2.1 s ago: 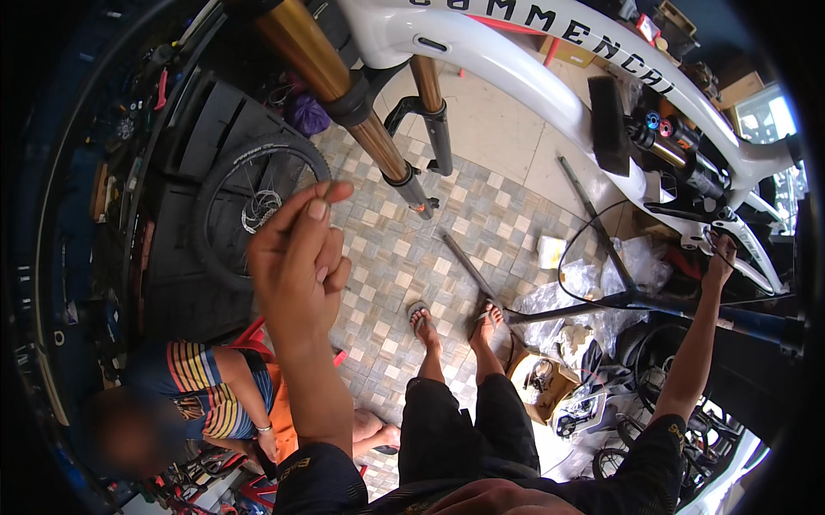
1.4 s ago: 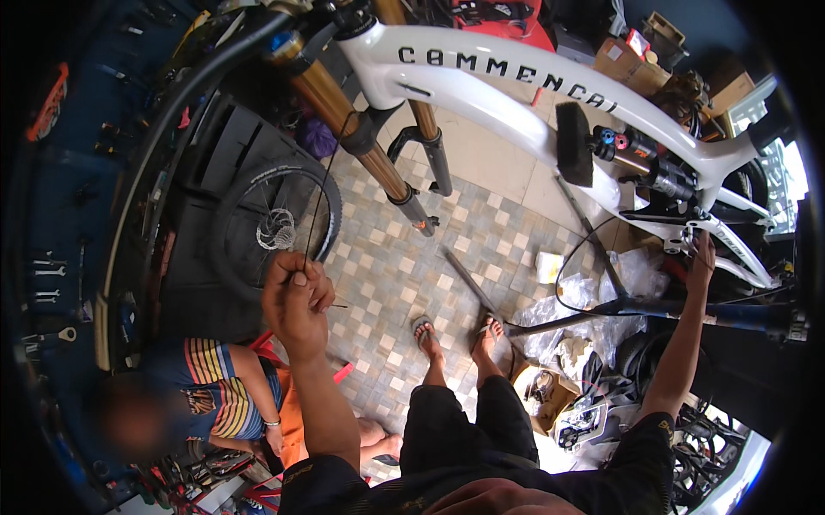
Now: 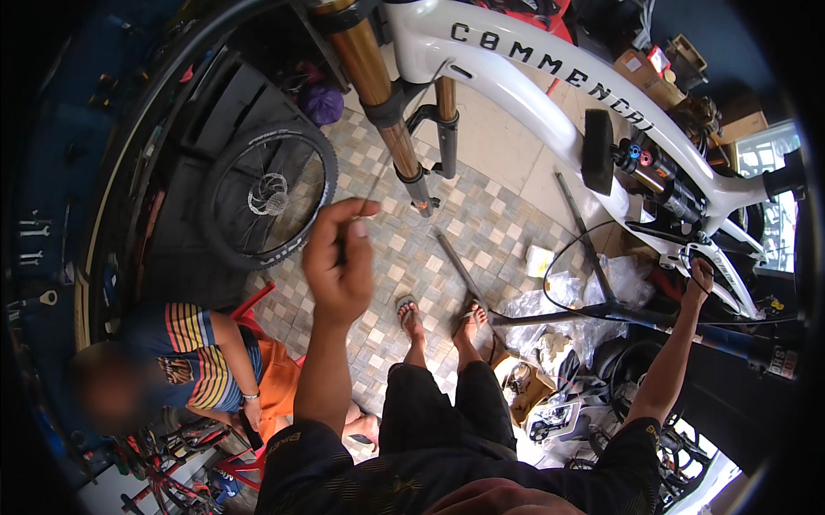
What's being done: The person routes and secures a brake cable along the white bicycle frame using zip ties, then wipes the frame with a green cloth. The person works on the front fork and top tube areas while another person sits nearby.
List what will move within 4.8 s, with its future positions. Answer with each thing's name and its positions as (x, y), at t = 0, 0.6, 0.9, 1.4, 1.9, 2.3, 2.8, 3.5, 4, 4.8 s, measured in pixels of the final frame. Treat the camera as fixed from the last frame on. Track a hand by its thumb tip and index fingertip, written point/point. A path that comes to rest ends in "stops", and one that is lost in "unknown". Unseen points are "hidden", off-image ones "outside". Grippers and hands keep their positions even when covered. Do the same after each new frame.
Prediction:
thin black zip tie: (384, 170) (463, 65) (473, 48) (424, 43) (318, 99) (469, 45) (463, 50) hidden hidden hidden
black brake cable housing: (552, 264) (553, 264) (554, 264) (557, 262) (553, 266) (561, 267) (444, 71) (396, 60) (377, 40) (412, 58)
left hand: (360, 223)/(368, 216) (458, 100)/(445, 63) (457, 100)/(446, 66) (443, 91)/(418, 58) (321, 100)/(322, 115) (416, 93)/(402, 48) (419, 105)/(390, 49) (255, 207)/(262, 213) (331, 50)/(338, 43) (215, 65)/(230, 65)
right hand: (696, 256)/(696, 257) (694, 254)/(695, 256) (695, 256)/(695, 257) (687, 249)/(686, 249) (687, 251)/(686, 248) (681, 246)/(680, 247) (504, 208)/(504, 186) (403, 81)/(396, 68) (391, 76)/(391, 59) (700, 283)/(704, 275)

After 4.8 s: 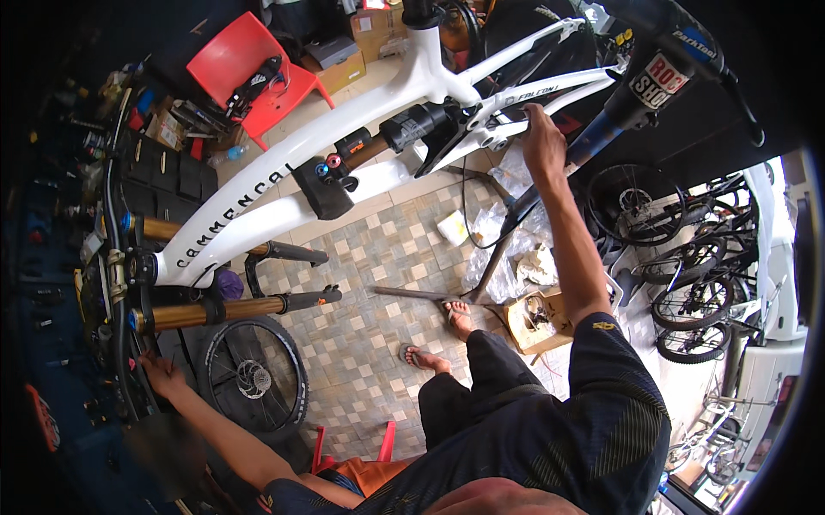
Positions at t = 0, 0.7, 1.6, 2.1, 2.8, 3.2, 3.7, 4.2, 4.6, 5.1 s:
black brake cable housing: (187, 291) (200, 305) (186, 302) (185, 299) (181, 293) (189, 289) (182, 300) (180, 304) stops
left hand: (137, 356)/(143, 348) (145, 347)/(154, 335) (129, 388)/(133, 375) (127, 392)/(129, 384) (125, 380)/(123, 369) (144, 326)/(159, 322) (140, 342)/(147, 345) (134, 346)/(141, 347) (135, 349)/(138, 343) (131, 352)/(135, 345)
right hand: (531, 122)/(528, 112) (504, 138)/(513, 115) (500, 119)/(507, 117) (498, 105)/(509, 106) (500, 105)/(497, 112) (509, 107)/(505, 115) (493, 104)/(491, 105) (504, 124)/(496, 118) (497, 129)/(493, 123) (486, 124)/(489, 107)

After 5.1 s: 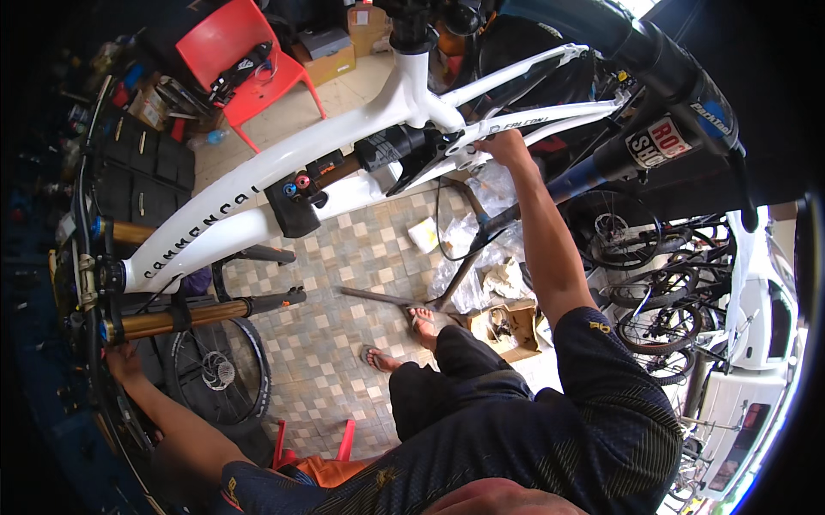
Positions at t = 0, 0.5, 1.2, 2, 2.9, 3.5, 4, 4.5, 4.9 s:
thin black zip tie: hidden hidden hidden (254, 408) hidden hidden hidden (215, 291) (188, 292)
black brake cable housing: (152, 300) (162, 289) (143, 292) (120, 294) (110, 300) (129, 236) (113, 181) (115, 237) (160, 238)
left hand: (104, 336)/(108, 329) (115, 372)/(113, 365) (263, 419)/(274, 423) (266, 429)/(277, 427) (48, 262)/(58, 249) (72, 155)/(85, 143) unknown
right hand: (475, 145)/(480, 127) (485, 138)/(490, 130) (420, 364)/(410, 360) (250, 421)/(255, 422) (276, 359)/(287, 357) (304, 371)/(305, 375) (286, 337)/(288, 338) (209, 285)/(212, 285) (183, 280)/(189, 275)

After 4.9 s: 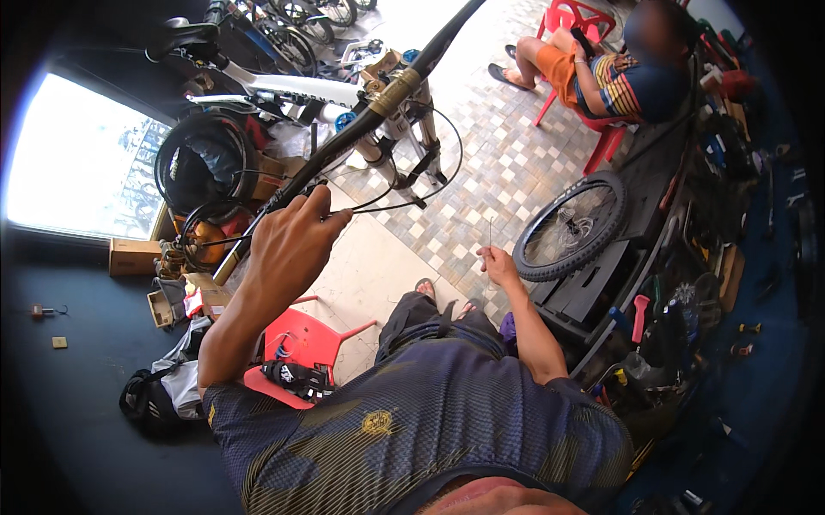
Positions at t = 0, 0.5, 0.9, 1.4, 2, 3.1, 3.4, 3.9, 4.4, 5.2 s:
thin black zip tie: (490, 238) (433, 162) (418, 170) (418, 174) (469, 191) (409, 339) (418, 339) (446, 375) (531, 455) (372, 372)
black brake cable housing: (406, 205) (388, 186) (384, 190) (393, 190) (399, 191) (415, 136) (490, 129) (492, 142) (493, 155) (493, 155)
black handlebar with gold suspension fork: (394, 94) (403, 90) (400, 94) (404, 92) (399, 89) (416, 84) (405, 85) (407, 79) stops
left hand: (329, 228)/(342, 217) (301, 221)/(311, 207) (297, 209)/(301, 196) (317, 205)/(313, 200) (325, 203)/(322, 202) (284, 148)/(289, 143) (350, 200)/(345, 199) (433, 402)/(453, 387) (396, 420)/(410, 411) (370, 360)/(356, 363)
right hand: (482, 248)/(478, 253) (436, 173)/(440, 152) (421, 178)/(425, 163) (421, 179)/(427, 164) (469, 204)/(471, 192) (412, 351)/(416, 347) (417, 351)/(424, 348) (442, 387)/(449, 382) (519, 467)/(529, 462) (376, 387)/(378, 377)

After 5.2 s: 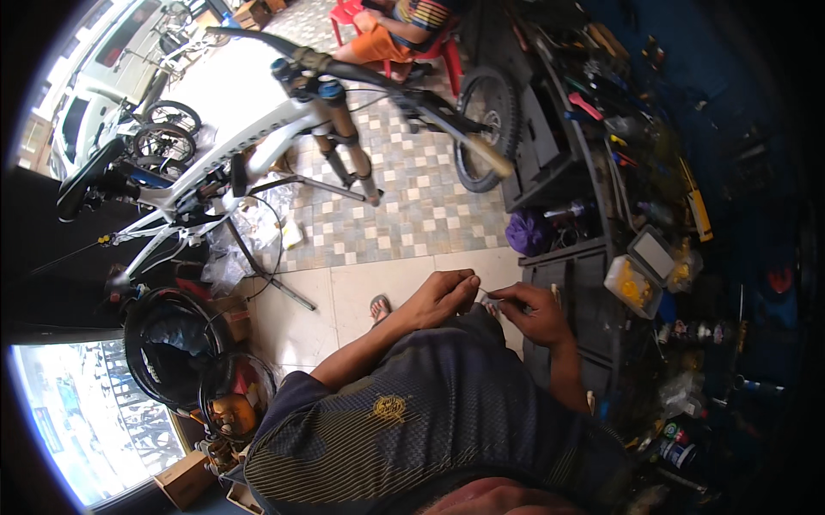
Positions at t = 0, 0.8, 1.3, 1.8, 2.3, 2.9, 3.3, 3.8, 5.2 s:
thin black zip tie: (486, 294) (373, 185) (343, 163) (331, 161) (330, 159) (328, 164) (327, 153) (327, 157) (329, 165)
black brake cable housing: (393, 93) (393, 93) (393, 93) (381, 145) (375, 152) (376, 148) (371, 147) (366, 147) (359, 144)
left hand: (476, 278)/(467, 302) (326, 244)/(334, 260) (316, 149)/(320, 158) (322, 135)/(330, 138) (317, 146)/(324, 146) (310, 144)/(297, 138) (316, 149)/(301, 142) (314, 148)/(300, 139) (319, 148)/(311, 145)
right hand: (501, 306)/(494, 295) (382, 196)/(363, 198) (349, 161)/(340, 166) (331, 137)/(334, 125) (323, 138)/(328, 132) (322, 137)/(327, 130) (317, 140)/(321, 131) (320, 143)/(323, 135) (329, 140)/(335, 133)

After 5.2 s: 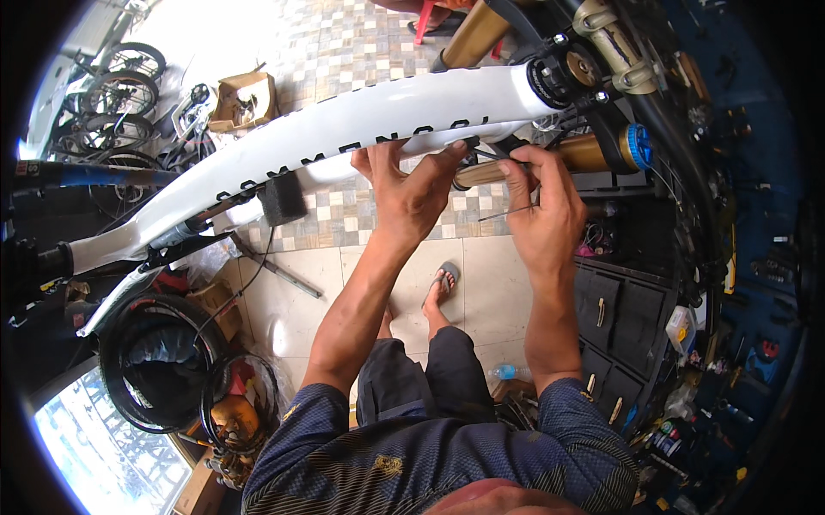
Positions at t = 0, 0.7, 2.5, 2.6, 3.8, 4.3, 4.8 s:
thin black zip tie: (505, 212) (485, 201) (474, 226) (469, 226) (455, 208) (469, 157) (454, 145)
left hand: (456, 157)/(455, 155) (447, 163)/(443, 153) (446, 149)/(396, 113) (445, 149)/(396, 113) (447, 145)/(405, 102) (448, 139)/(408, 106) (435, 139)/(399, 123)
right hand: (504, 163)/(519, 155) (474, 158)/(480, 140) (499, 165)/(487, 166) (496, 162)/(483, 164) (475, 139)/(467, 139) (480, 161)/(470, 161) (466, 152)/(456, 154)

